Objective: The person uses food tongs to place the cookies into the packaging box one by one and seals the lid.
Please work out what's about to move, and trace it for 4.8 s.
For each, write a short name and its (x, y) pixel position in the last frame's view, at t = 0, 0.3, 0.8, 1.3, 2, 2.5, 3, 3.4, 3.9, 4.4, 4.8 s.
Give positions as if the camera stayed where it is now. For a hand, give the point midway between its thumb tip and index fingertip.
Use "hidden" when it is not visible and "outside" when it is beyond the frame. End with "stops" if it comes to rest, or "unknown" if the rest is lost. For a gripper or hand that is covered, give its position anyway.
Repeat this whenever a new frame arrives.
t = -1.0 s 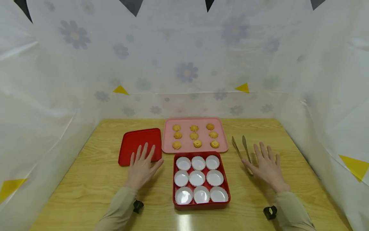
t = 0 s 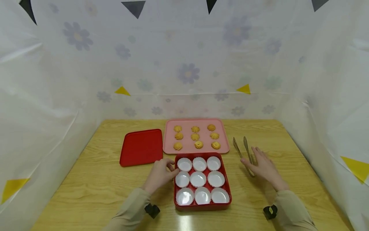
metal food tongs: (245, 156) (245, 156) (245, 156) (245, 156) (244, 156) (244, 155) (245, 153) (247, 151) (244, 148) (239, 149) (234, 150)
right hand: (249, 154) (246, 154) (246, 154) (246, 160) (245, 162) (248, 163) (250, 161) (252, 159) (250, 154) (243, 154) (238, 156)

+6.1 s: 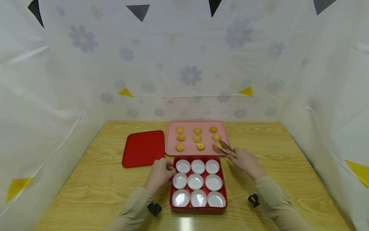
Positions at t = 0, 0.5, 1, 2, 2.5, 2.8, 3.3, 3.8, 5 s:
metal food tongs: (229, 151) (228, 151) (229, 151) (224, 149) (212, 152) (204, 158) (198, 162) (194, 165) (197, 168)
golden swirl cookie: (219, 146) (219, 146) (219, 146) (213, 142) (201, 146) (194, 153) (186, 159) (184, 164) (183, 168)
right hand: (233, 158) (232, 157) (232, 156) (228, 155) (219, 159) (211, 164) (204, 167) (201, 170) (204, 174)

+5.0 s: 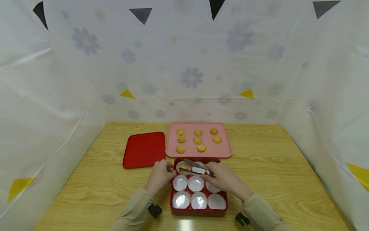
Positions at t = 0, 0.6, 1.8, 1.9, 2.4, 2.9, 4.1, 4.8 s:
metal food tongs: (197, 169) (204, 166) (228, 148) (228, 147) (227, 145) stops
right hand: (204, 176) (210, 172) (233, 155) (233, 154) (231, 151) stops

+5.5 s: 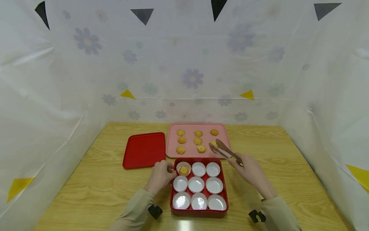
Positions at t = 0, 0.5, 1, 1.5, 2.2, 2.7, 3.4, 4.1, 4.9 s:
metal food tongs: (225, 152) (221, 162) (212, 168) (209, 170) (208, 170) (208, 171) (208, 170) (213, 162) (224, 146)
golden swirl cookie: (214, 144) (208, 153) (201, 164) (199, 165) (198, 166) (198, 168) (198, 172) stops
right hand: (231, 160) (226, 170) (220, 176) (218, 176) (217, 178) (216, 177) (216, 177) (217, 168) (229, 152)

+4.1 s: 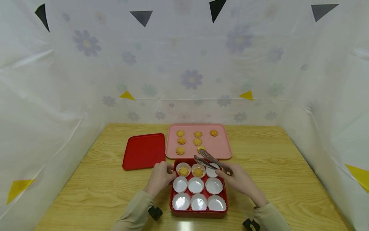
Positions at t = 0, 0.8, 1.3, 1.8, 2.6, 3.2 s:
metal food tongs: (212, 163) (223, 147) (224, 138) (223, 135) stops
right hand: (216, 169) (229, 152) (229, 144) (226, 139) (224, 138) (219, 135)

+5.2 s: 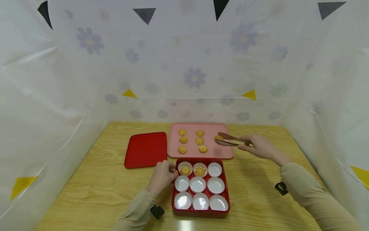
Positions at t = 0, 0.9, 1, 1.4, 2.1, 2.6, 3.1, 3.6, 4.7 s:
metal food tongs: (232, 141) (227, 159) (227, 160) (225, 163) (224, 164) (224, 163) (225, 163) (226, 159) (221, 148)
golden swirl cookie: (219, 139) (215, 161) (215, 163) (214, 167) (215, 168) stops
right hand: (239, 145) (234, 159) (234, 161) (232, 164) (231, 166) (229, 166) (230, 165) (232, 161) (225, 151)

